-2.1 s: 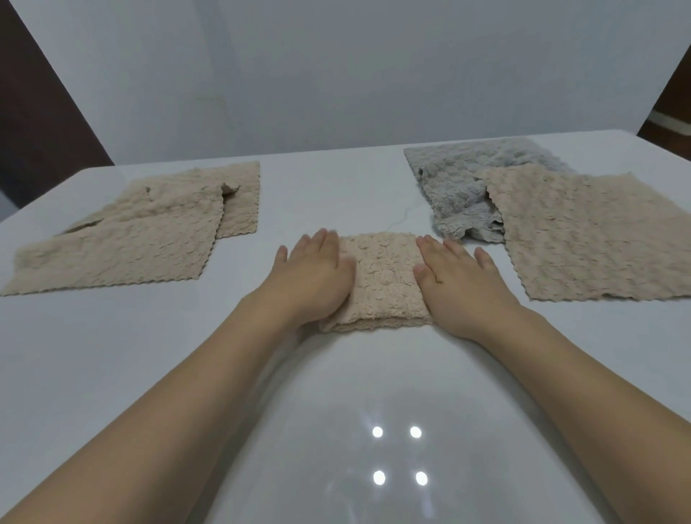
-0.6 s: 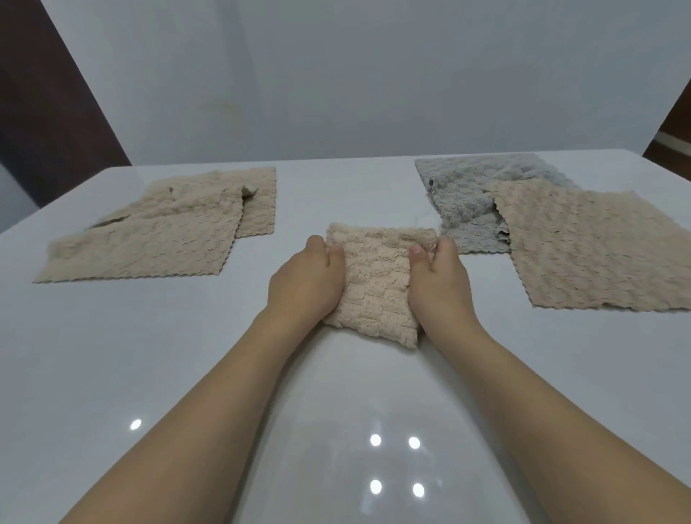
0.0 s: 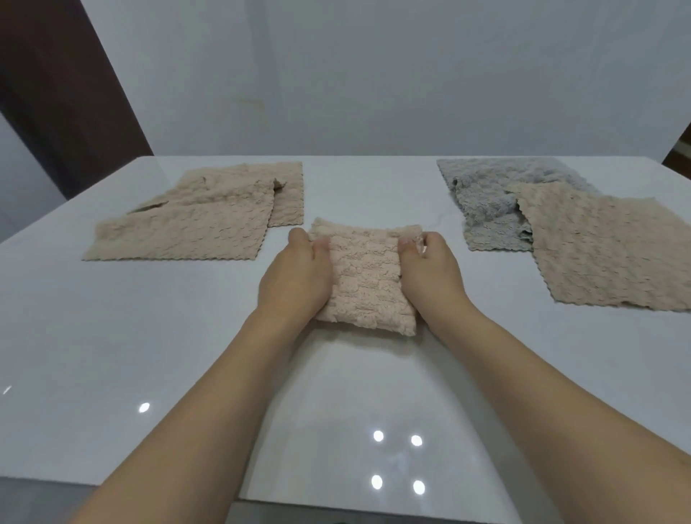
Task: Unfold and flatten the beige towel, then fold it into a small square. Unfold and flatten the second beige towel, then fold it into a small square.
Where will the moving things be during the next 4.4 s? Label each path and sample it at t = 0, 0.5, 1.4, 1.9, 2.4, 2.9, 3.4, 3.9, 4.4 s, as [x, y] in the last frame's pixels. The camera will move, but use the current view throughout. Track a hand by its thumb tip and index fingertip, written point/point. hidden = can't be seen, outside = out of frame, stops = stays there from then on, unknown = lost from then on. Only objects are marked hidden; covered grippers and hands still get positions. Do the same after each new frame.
beige textured towel: [365, 277] [164, 357] [139, 388] [128, 388] stops
beige textured towel: [200, 224] [200, 224] [200, 224] [200, 224] [209, 235] [206, 227] [272, 178] [401, 292] [388, 152]
left hand: [320, 231]/[312, 250] [103, 310]/[100, 334] [71, 354]/[50, 374] [91, 270]/[73, 268] [119, 235]/[102, 237] [113, 237]/[110, 241] [204, 172]/[195, 178] [304, 162]/[289, 167] [279, 146]/[260, 144]
right hand: [407, 231]/[410, 237] [215, 295]/[235, 311] [197, 331]/[217, 349] [207, 245]/[211, 234] [167, 191]/[161, 181] [169, 167]/[167, 172] [302, 120]/[309, 123] [491, 126]/[504, 114] [519, 61]/[524, 53]

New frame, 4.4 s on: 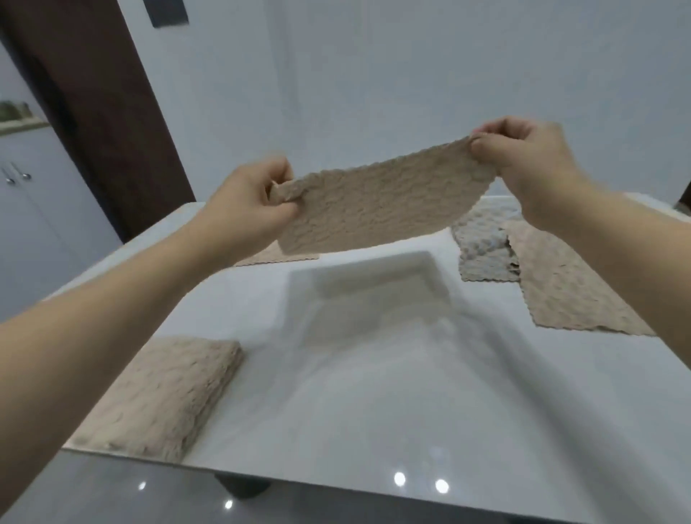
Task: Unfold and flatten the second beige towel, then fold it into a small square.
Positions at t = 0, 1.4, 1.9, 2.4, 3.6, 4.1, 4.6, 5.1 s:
beige textured towel: [380, 203] [405, 346] stops
left hand: [297, 203]/[284, 203] [357, 292]/[344, 272] [382, 313]/[362, 288] [389, 326]/[364, 300] [399, 365]/[379, 326] [369, 335]/[347, 306] [350, 331]/[333, 305] [380, 285]/[362, 264]
right hand: [470, 140]/[471, 136] [408, 283]/[406, 263] [411, 302]/[408, 280] [417, 318]/[416, 291] [430, 344]/[427, 312] [439, 318]/[435, 289] [446, 317]/[443, 291] [415, 286]/[410, 265]

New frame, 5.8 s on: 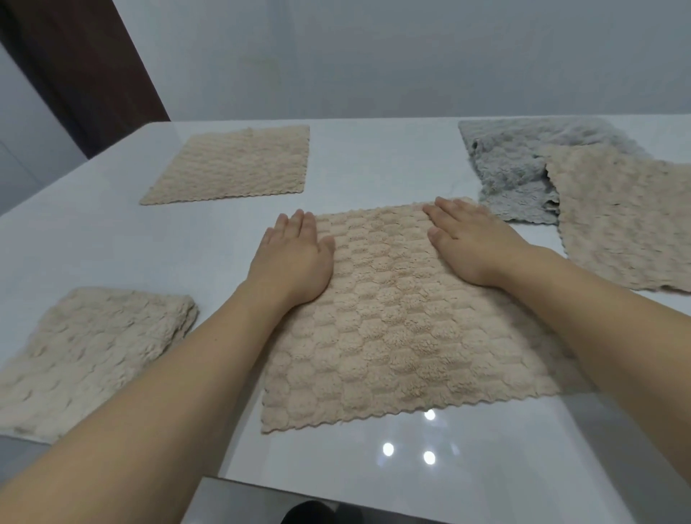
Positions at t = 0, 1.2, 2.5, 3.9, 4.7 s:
beige textured towel: [394, 303] [405, 298] [386, 263] [389, 259] [394, 242]
left hand: [326, 234]/[307, 212] [343, 352]/[345, 376] [307, 213]/[304, 226] [309, 217]/[314, 223] [309, 208]/[313, 211]
right hand: [432, 225]/[426, 201] [500, 382]/[482, 371] [449, 195]/[456, 198] [454, 224]/[462, 218] [469, 183]/[475, 175]

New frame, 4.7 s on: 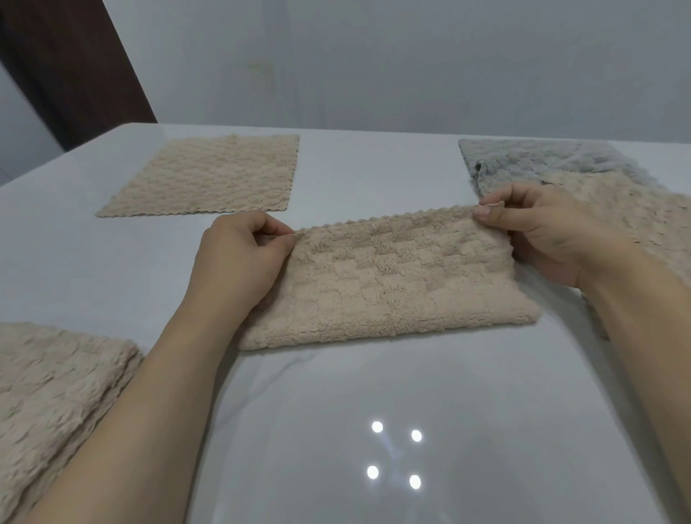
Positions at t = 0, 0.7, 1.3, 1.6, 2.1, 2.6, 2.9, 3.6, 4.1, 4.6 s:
beige textured towel: [389, 279] [393, 232] [399, 288] [402, 285] [372, 293] stops
left hand: [291, 233]/[294, 237] [299, 182]/[314, 209] [287, 238]/[302, 240] [277, 261]/[292, 261] [302, 254]/[301, 230] [340, 301]/[314, 258] [399, 259]/[374, 221] [330, 288]/[303, 250] [327, 287]/[299, 251] [333, 297]/[299, 259]
right hand: [477, 214]/[484, 204] [517, 156]/[505, 164] [479, 198]/[487, 224] [482, 199]/[479, 199] [401, 226]/[396, 208] [427, 236]/[423, 212] [428, 236]/[424, 211] [428, 217]/[386, 224] [411, 233]/[411, 209] [422, 234]/[415, 211]

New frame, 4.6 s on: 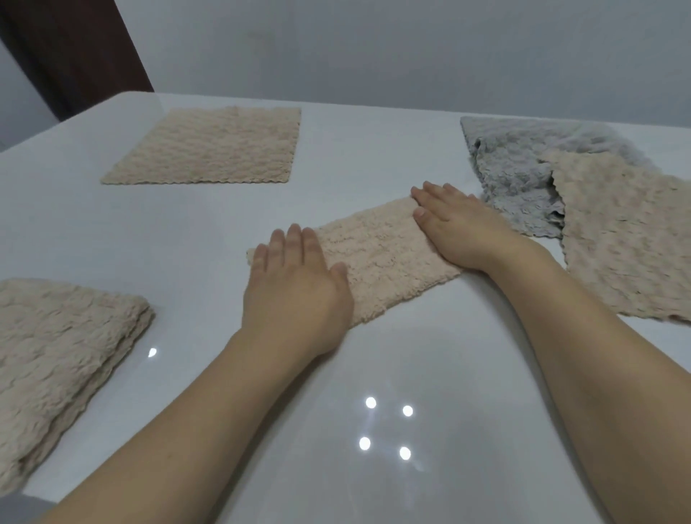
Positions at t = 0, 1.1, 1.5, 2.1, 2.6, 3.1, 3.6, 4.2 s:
beige textured towel: [380, 257] [380, 257] [380, 257] [371, 256] [372, 295] [376, 292] [360, 355] [369, 273]
left hand: [332, 264]/[299, 228] [336, 270]/[309, 229] [335, 271]/[309, 229] [318, 326]/[330, 289] [322, 411]/[328, 378] [294, 363]/[300, 357] [299, 448]/[264, 451] [315, 225]/[313, 242]
right hand: [419, 208]/[413, 186] [399, 208]/[396, 180] [379, 220]/[375, 185] [414, 207]/[416, 181] [405, 251]/[416, 230] [360, 414]/[395, 381] [446, 397]/[468, 424] [403, 225]/[411, 242]

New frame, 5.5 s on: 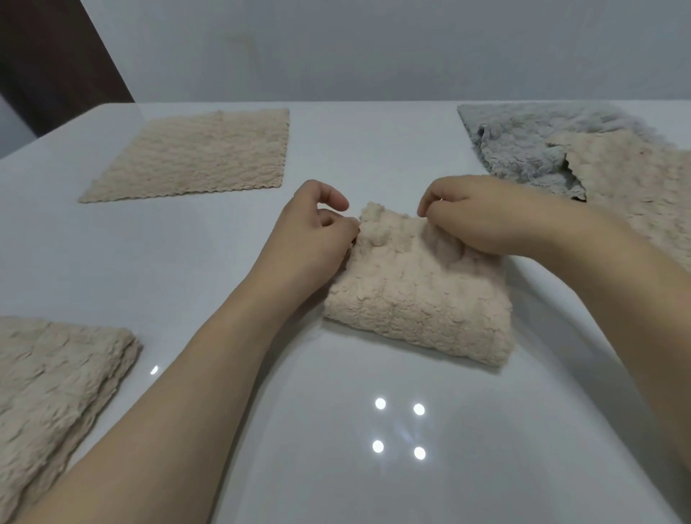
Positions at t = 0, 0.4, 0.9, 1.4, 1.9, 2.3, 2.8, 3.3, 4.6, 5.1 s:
beige textured towel: [419, 281] [420, 275] [424, 248] [421, 247] [424, 246] [421, 246] [421, 247] [413, 241] [408, 237] [406, 239]
left hand: [348, 221]/[345, 207] [368, 222]/[364, 227] [375, 222]/[368, 229] [385, 230]/[371, 246] [388, 234]/[372, 226] [385, 220]/[344, 257] [390, 219]/[375, 246] [383, 207]/[343, 249] [358, 214]/[343, 235] [343, 223]/[330, 240]
right hand: [430, 206]/[424, 221] [402, 208]/[435, 227] [418, 184]/[451, 205] [422, 181]/[446, 200] [421, 181]/[448, 206] [421, 182]/[449, 205] [421, 183]/[449, 204] [423, 178]/[449, 203] stops

